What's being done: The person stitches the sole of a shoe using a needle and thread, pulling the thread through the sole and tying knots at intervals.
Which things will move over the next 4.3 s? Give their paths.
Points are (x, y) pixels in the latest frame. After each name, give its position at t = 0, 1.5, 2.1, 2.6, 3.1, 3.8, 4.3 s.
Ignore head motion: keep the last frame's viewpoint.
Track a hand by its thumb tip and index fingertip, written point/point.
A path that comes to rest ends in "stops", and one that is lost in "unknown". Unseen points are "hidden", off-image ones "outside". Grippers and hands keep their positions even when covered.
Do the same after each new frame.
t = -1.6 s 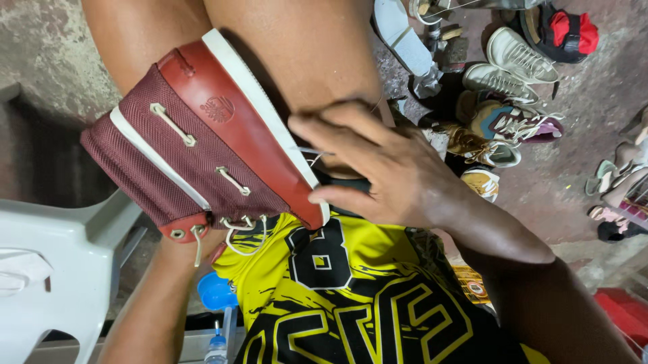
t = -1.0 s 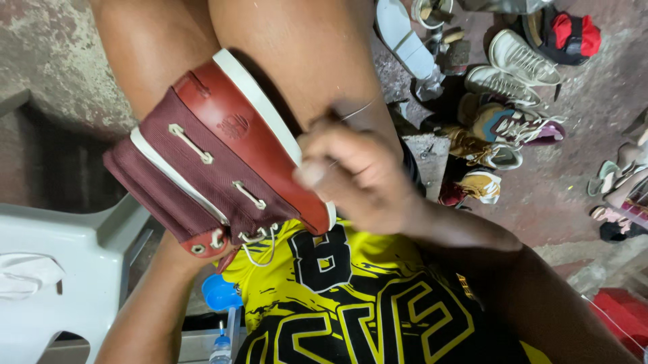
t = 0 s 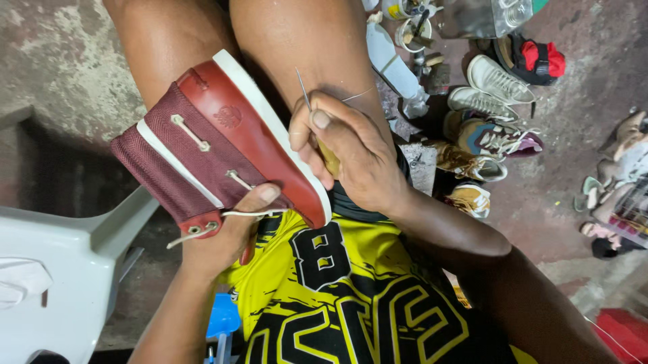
red and maroon high-top shoe: (223, 152) (224, 155) (228, 149) (219, 147) (228, 150) (262, 137) (235, 144)
wooden-handled stitching awl: (320, 140) (324, 185) (301, 177) (318, 168) (336, 159) (366, 135) (319, 162)
white thread: (354, 97) (369, 127) stops
left hand: (268, 217)/(249, 173) (286, 217)/(271, 183) (287, 208)/(286, 193) (289, 205)/(280, 181) (289, 231)/(281, 201) (236, 191)/(234, 172) (181, 167)/(197, 169)
right hand: (319, 114)/(302, 139) (340, 186)/(311, 175) (326, 181)/(309, 170) (313, 175)/(300, 168) (318, 168)/(317, 167) (352, 146)/(336, 143) (329, 161)/(317, 156)

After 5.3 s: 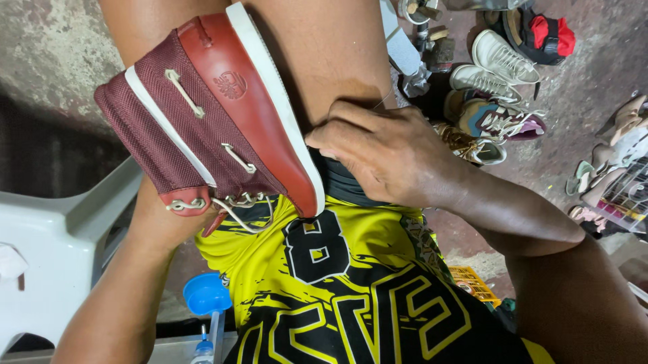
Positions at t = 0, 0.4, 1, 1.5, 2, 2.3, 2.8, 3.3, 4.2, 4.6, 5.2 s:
red and maroon high-top shoe: (215, 119) (214, 127) (220, 125) (208, 105) (213, 112) (217, 115) (217, 115) (216, 114) (208, 103) (206, 106) (214, 111)
wooden-handled stitching awl: hidden hidden (368, 124) (401, 126) (381, 183) (393, 153) (388, 149) (388, 171) (382, 153) (480, 102) hidden
white thread: (383, 100) (359, 116) (328, 137) (335, 126) (343, 179) (346, 148) (343, 147) (349, 164) (325, 140) (383, 149) (362, 102)
left hand: (225, 193)/(225, 161) (225, 195)/(220, 151) (224, 199)/(208, 148) (276, 208)/(245, 178) (321, 150)/(315, 142) (327, 168)/(330, 126) (340, 153)/(343, 123) (335, 149)/(341, 125) (294, 148)/(332, 120) (300, 149)/(330, 99) (359, 184)/(336, 54)
right hand: (329, 154)/(318, 140) (324, 160)/(326, 136) (348, 137)/(407, 118) (364, 136)/(416, 125) (364, 206)/(381, 192) (370, 178)/(397, 167) (367, 169)/(404, 156) (371, 190)/(384, 189) (378, 166)/(385, 152) (438, 126)/(438, 136) (495, 27)/(500, 35)

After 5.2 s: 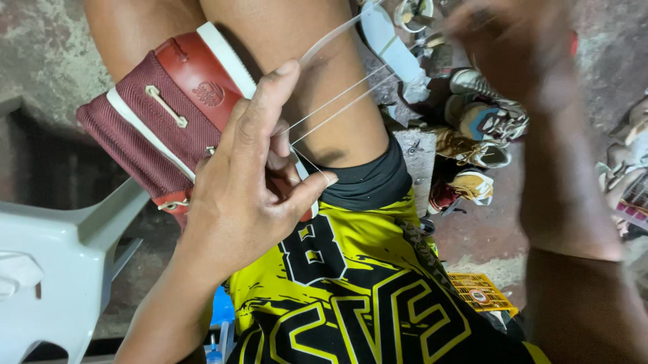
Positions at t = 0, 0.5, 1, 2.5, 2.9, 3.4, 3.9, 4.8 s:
red and maroon high-top shoe: (192, 121) (191, 122) (195, 142) (199, 128) (205, 132) (205, 135) (199, 141) (188, 186)
wooden-handled stitching awl: hidden hidden (348, 146) (315, 143) (313, 149) (352, 163) (362, 136) (263, 163)
white thread: (334, 106) (321, 122) (317, 143) (308, 141) (310, 146) (306, 144) (310, 135) (308, 78)
left hand: (329, 181)/(286, 64) (330, 168)/(283, 44) (94, 180)/(100, 177) unknown
right hand: (463, 29)/(469, 36) (403, 132)/(394, 121) (340, 168)/(327, 118) (276, 181)/(284, 124) (279, 179)/(283, 124) (331, 198)/(321, 109) (318, 168)/(306, 126) (228, 140)/(252, 141)

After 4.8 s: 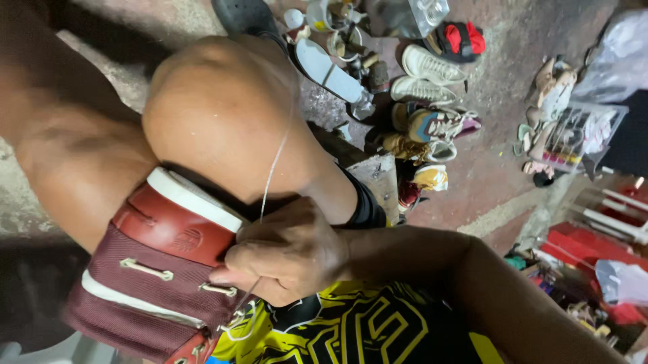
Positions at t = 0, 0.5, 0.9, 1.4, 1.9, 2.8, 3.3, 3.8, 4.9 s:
red and maroon high-top shoe: (167, 268) (184, 233) (190, 245) (193, 254) (194, 245) (188, 240) (181, 237) (177, 239) (212, 227)
wooden-handled stitching awl: (253, 288) (325, 245) (374, 216) (275, 310) (275, 294) (265, 249) hidden hidden (313, 212)
white thread: (271, 172) (262, 166) (290, 241) (286, 186) stops
left hand: (188, 307)/(163, 273) (246, 286)/(234, 267) (205, 302)/(163, 248) (201, 307)/(169, 244) (207, 302)/(171, 240) (267, 277)/(267, 263) (261, 277)/(251, 255) (258, 273)/(242, 251) (211, 289)/(201, 279)
right hand: (216, 277)/(238, 269) (267, 229)/(260, 240) (350, 211)/(324, 205) (302, 300)/(267, 305) (313, 284)/(274, 289) (286, 245)/(266, 243) (279, 246)/(264, 241) (269, 250)/(266, 242) (299, 221)/(284, 220)

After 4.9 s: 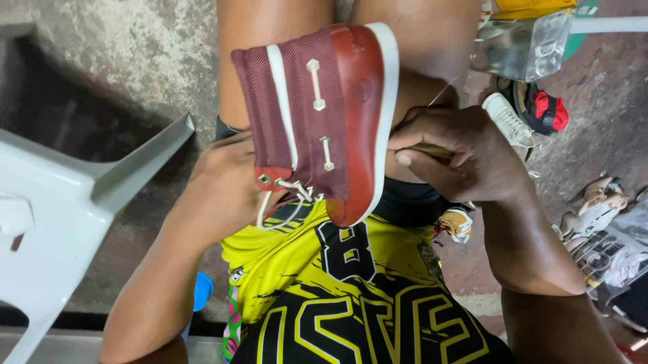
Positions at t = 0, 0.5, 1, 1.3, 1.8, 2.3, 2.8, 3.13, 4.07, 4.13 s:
red and maroon high-top shoe: (319, 121) (304, 122) (279, 114) (273, 109) (271, 121) (283, 115) (309, 99) (313, 106) (302, 104) (304, 107)
wooden-handled stitching awl: (425, 150) (396, 157) (386, 150) (381, 147) (381, 150) (442, 123) (437, 153) (453, 175) hidden hidden
white thread: (441, 91) (441, 91) (441, 91) (441, 91) (441, 91) (403, 135) (430, 136) (451, 141) (410, 124) (427, 123)
left hand: (287, 180)/(283, 166) (268, 155)/(275, 138) (261, 189)/(257, 134) (259, 185)/(258, 143) (260, 189)/(265, 144) (270, 155)/(260, 112) (414, 161)/(408, 147) (397, 148)/(408, 137) (391, 185)/(405, 82) (394, 184)/(413, 77)
right hand: (402, 155)/(391, 146) (400, 156)/(384, 150) (402, 155)/(387, 143) (390, 152)/(390, 141) (376, 167)/(407, 145) (425, 135)/(468, 142) (410, 164)/(438, 156) (405, 194)/(416, 140) (584, 78)/(584, 87) (603, 83)/(601, 89)

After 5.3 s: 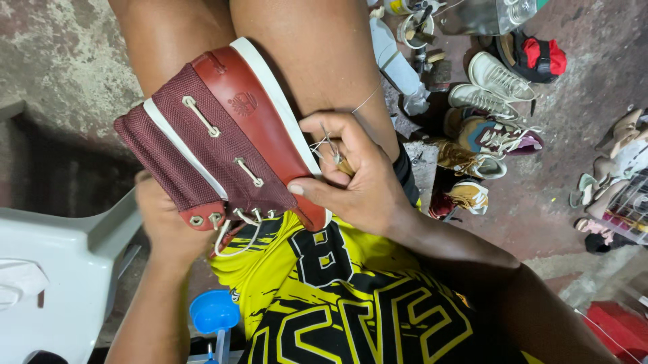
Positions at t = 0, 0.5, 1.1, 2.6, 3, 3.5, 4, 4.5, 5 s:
red and maroon high-top shoe: (228, 140) (225, 139) (222, 144) (221, 154) (227, 157) (226, 164) (210, 148) (241, 178) (233, 164)
wooden-handled stitching awl: (337, 158) (335, 152) (372, 162) (398, 139) (351, 102) (331, 91) (383, 132) (301, 205) (286, 203)
white thread: (324, 147) (322, 145) (329, 131) (354, 130) (373, 58) (305, 123) (336, 133) (329, 162) (329, 162)
left hand: (217, 188)/(202, 185) (93, 181)/(77, 175) (245, 206)/(226, 177) (258, 220)/(235, 174) (252, 220)/(233, 175) (243, 211)/(222, 166) (240, 187)/(222, 142) (193, 202)/(198, 141) (203, 195)/(212, 144)
right hand: (296, 186)/(306, 127) (296, 184)/(304, 120) (355, 205)/(347, 115) (393, 109)/(385, 131) (327, 108)/(334, 127) (300, 93)/(318, 117) (376, 110)/(351, 114) (345, 206)/(312, 194) (327, 208)/(292, 187)

